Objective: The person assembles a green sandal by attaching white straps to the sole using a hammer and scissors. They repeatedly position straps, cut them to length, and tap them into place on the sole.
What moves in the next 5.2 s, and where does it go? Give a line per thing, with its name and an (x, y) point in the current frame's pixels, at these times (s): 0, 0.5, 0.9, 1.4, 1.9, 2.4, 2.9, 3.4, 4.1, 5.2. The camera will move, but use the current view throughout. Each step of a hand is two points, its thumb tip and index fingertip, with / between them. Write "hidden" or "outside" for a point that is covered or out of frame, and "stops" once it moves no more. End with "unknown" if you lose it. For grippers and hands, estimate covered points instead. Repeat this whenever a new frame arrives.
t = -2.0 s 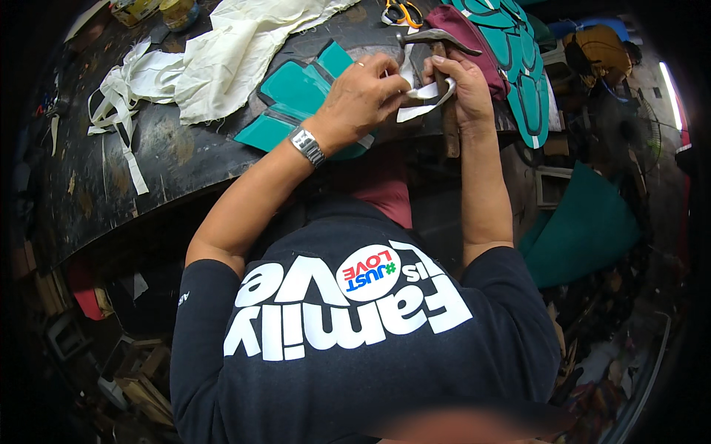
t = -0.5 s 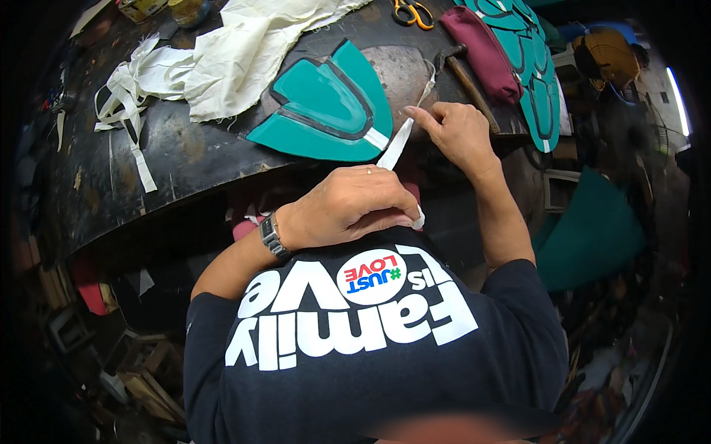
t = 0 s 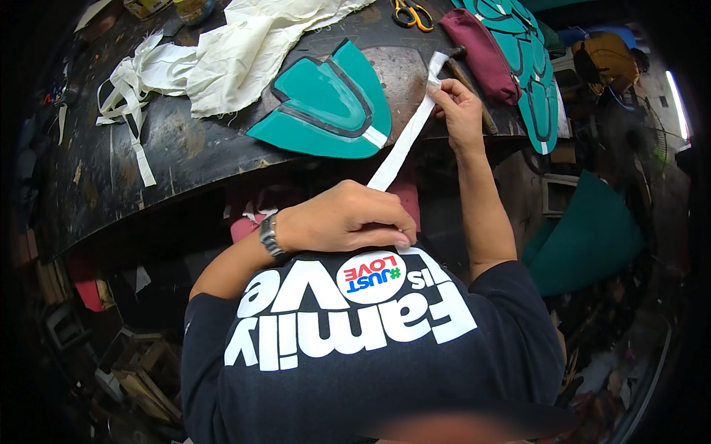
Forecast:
green shoe upper: (325, 107) (325, 107) (325, 107) (325, 107) (325, 107) (325, 107) (312, 100) (310, 99) (316, 96) (325, 94)
white fabric strap: (401, 150) (370, 142) (341, 156) (363, 132) (352, 145) (356, 131) (359, 115) (355, 117) (352, 107) (370, 106)
left hand: (400, 242)/(403, 235) (358, 130)/(364, 128) (315, 124)/(326, 115) (339, 137)/(343, 132) (344, 143)/(342, 135) (320, 150)/(318, 133) (314, 148)/(312, 125) (296, 133)/(294, 104) (305, 135)/(302, 101) (355, 164)/(354, 106)
right hand: (431, 87)/(430, 88) (372, 151)/(372, 149) (342, 165)/(347, 168) (373, 126)/(382, 112) (359, 138)/(354, 96) (359, 133)/(357, 131) (307, 91)/(315, 96) (302, 96)/(311, 97) (349, 107)/(359, 109) (386, 107)/(392, 107)

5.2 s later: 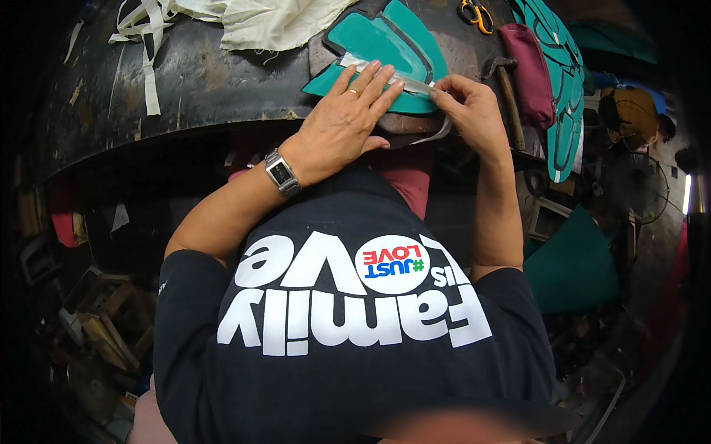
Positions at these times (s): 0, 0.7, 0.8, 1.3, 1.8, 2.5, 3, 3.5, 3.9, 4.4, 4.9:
orange and black scissors: (473, 11) (473, 11) (473, 11) (473, 11) (473, 11) (473, 11) (473, 11) (473, 11) (473, 11) outside (499, 29)
green shoe upper: (381, 61) (383, 59) (384, 59) (382, 60) (383, 61) (385, 60) (389, 59) (420, 72) (408, 77) (404, 74) (396, 77)
white fabric strap: (416, 87) (413, 84) (417, 84) (415, 84) (420, 83) (419, 82) (425, 87) (386, 99) (360, 92) (365, 87) (362, 97)
left hand: (384, 140)/(403, 82) (373, 135)/(417, 85) (373, 136)/(420, 87) (386, 125)/(417, 84) (405, 137)/(415, 77) (408, 122)/(409, 77) (421, 122)/(427, 84) (372, 79)/(393, 69) (367, 62)/(394, 62) (365, 128)/(361, 78) (359, 128)/(366, 84)
right hand: (431, 92)/(436, 95) (428, 84)/(436, 87) (429, 85)/(436, 86) (429, 84)/(435, 82) (429, 76)/(438, 81) (428, 75)/(437, 80) (429, 82)/(433, 85) (389, 120)/(381, 131) (343, 158)/(362, 152) (468, 10)/(483, 11) (504, 59)/(485, 63)

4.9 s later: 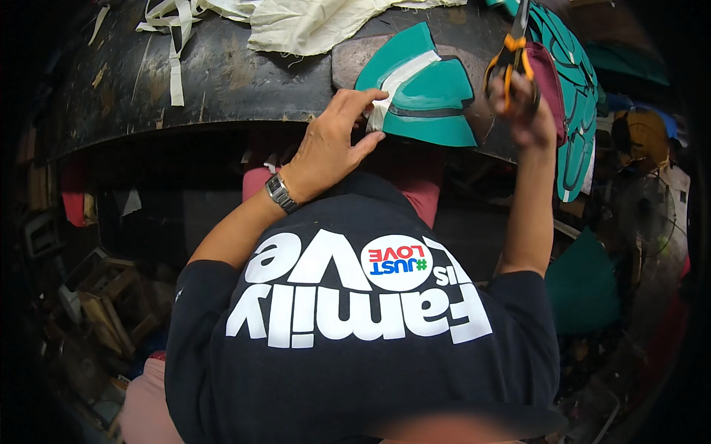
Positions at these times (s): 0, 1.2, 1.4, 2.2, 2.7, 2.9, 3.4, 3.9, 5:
orange and black scissors: (514, 47) (423, 166) (441, 139) (475, 112) (464, 116) (461, 116) (414, 170) (409, 157) (495, 57)
white fabric strap: (380, 107) (377, 121) (389, 130) (410, 152) (415, 154) (413, 147) (384, 116) (370, 112) (445, 141)
left hand: (375, 135)/(384, 94) (376, 130)/(381, 90) (384, 152)/(394, 95) (407, 151)/(405, 148) (408, 159)/(406, 157) (403, 150)/(401, 148) (380, 119)/(383, 114) (370, 116)/(372, 112) (433, 149)/(447, 115)
right hand: (518, 77)/(500, 80) (451, 179)/(421, 186) (446, 186)/(427, 158) (428, 148)/(451, 127) (422, 157)/(443, 136) (421, 160)/(440, 141) (407, 212)/(422, 194) (411, 198)/(428, 186) (464, 135)/(479, 117)

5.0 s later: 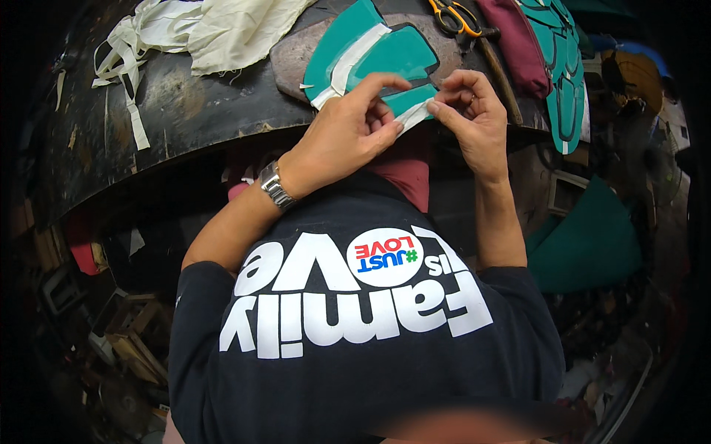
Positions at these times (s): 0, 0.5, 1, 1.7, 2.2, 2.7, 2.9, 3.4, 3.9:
white fabric strap: (411, 117) (409, 86) (407, 86) (396, 86) (394, 84) (369, 90) stops
left hand: (399, 128)/(406, 88) (402, 88)/(412, 50) (399, 87)/(409, 55) (384, 88)/(388, 63) (381, 86)/(388, 63) (344, 87)/(353, 71) (341, 95)/(351, 73) (350, 87)/(333, 85) (347, 96)/(331, 92)
right hand: (431, 105)/(443, 82) (424, 80)/(439, 61) (425, 79)/(440, 52) (435, 107)/(419, 76) (417, 114)/(395, 85) (412, 121)/(393, 84) (418, 119)/(393, 85) (418, 120)/(400, 90) (416, 118)/(391, 92)

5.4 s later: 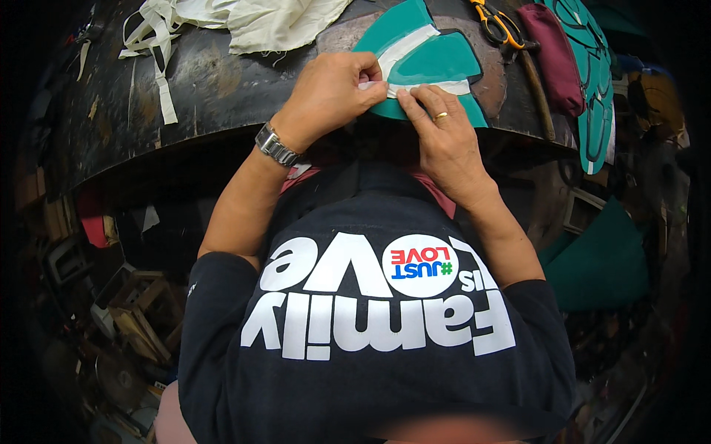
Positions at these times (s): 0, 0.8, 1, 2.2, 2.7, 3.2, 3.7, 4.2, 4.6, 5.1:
orange and black scissors: (491, 19) (491, 19) (491, 19) (491, 19) (491, 19) (491, 19) (479, 4) (479, 5) (506, 26) (433, 165)
white fabric strap: (411, 90) (412, 88) (412, 87) (393, 90) (403, 89) (414, 88) (425, 87) (413, 92) (418, 93) (424, 92)
left hand: (385, 86)/(371, 78) (375, 84)/(369, 77) (375, 84)/(368, 76) (382, 81)/(367, 76) (395, 81)/(385, 74) (397, 82)/(387, 73) (388, 79)/(375, 71) (374, 84)/(384, 57) stops
right hand: (424, 123)/(398, 92) (422, 122)/(390, 90) (422, 119)/(388, 88) (426, 115)/(398, 81) (411, 127)/(405, 83) (407, 128)/(403, 84) (488, 3)/outside (491, 17)/outside (503, 59)/(506, 29) (472, 181)/(427, 163)

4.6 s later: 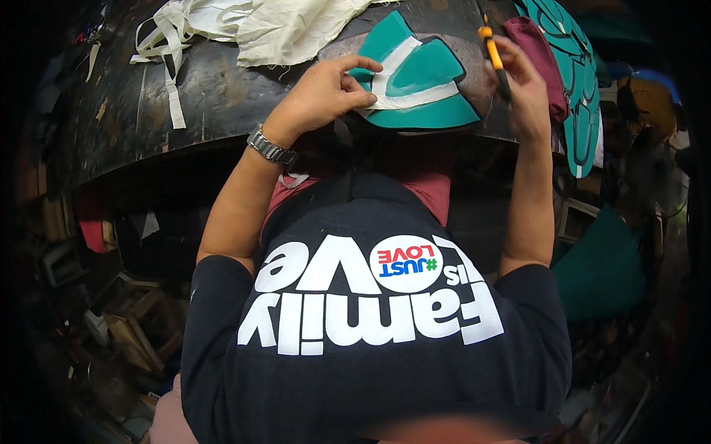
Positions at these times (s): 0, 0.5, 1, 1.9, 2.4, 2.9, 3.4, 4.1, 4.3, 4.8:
wooden-handled hammer: (519, 94) (519, 94) (519, 94) (509, 79) (515, 74) (452, 94) (443, 109) (425, 95) (431, 68) (429, 55)
orange and black scissors: (488, 39) (423, 168) (418, 162) (455, 21) stops
green shoe upper: (413, 78) (416, 79) (415, 78) (407, 75) (409, 72) (405, 71) (405, 70) (403, 66) (400, 57) (396, 59)
white fabric strap: (407, 101) (412, 99) (408, 99) (399, 88) stops
left hand: (372, 99)/(378, 73) (369, 98)/(379, 75) (366, 102)/(373, 70) (368, 130)/(377, 99) (366, 112)/(363, 75) (366, 108)/(358, 65) (365, 113)/(360, 77) (363, 113)/(354, 83) (362, 114)/(357, 86) (361, 119)/(362, 89)
right hand: (487, 70)/(490, 42) (460, 184)/(419, 171) (430, 186)/(419, 163) (505, 67)/(507, 41) (503, 96)/(516, 69) (431, 116)/(435, 80) (440, 132)/(444, 100) (423, 109)/(422, 73) (426, 82)/(427, 47) (431, 55)/(433, 20)

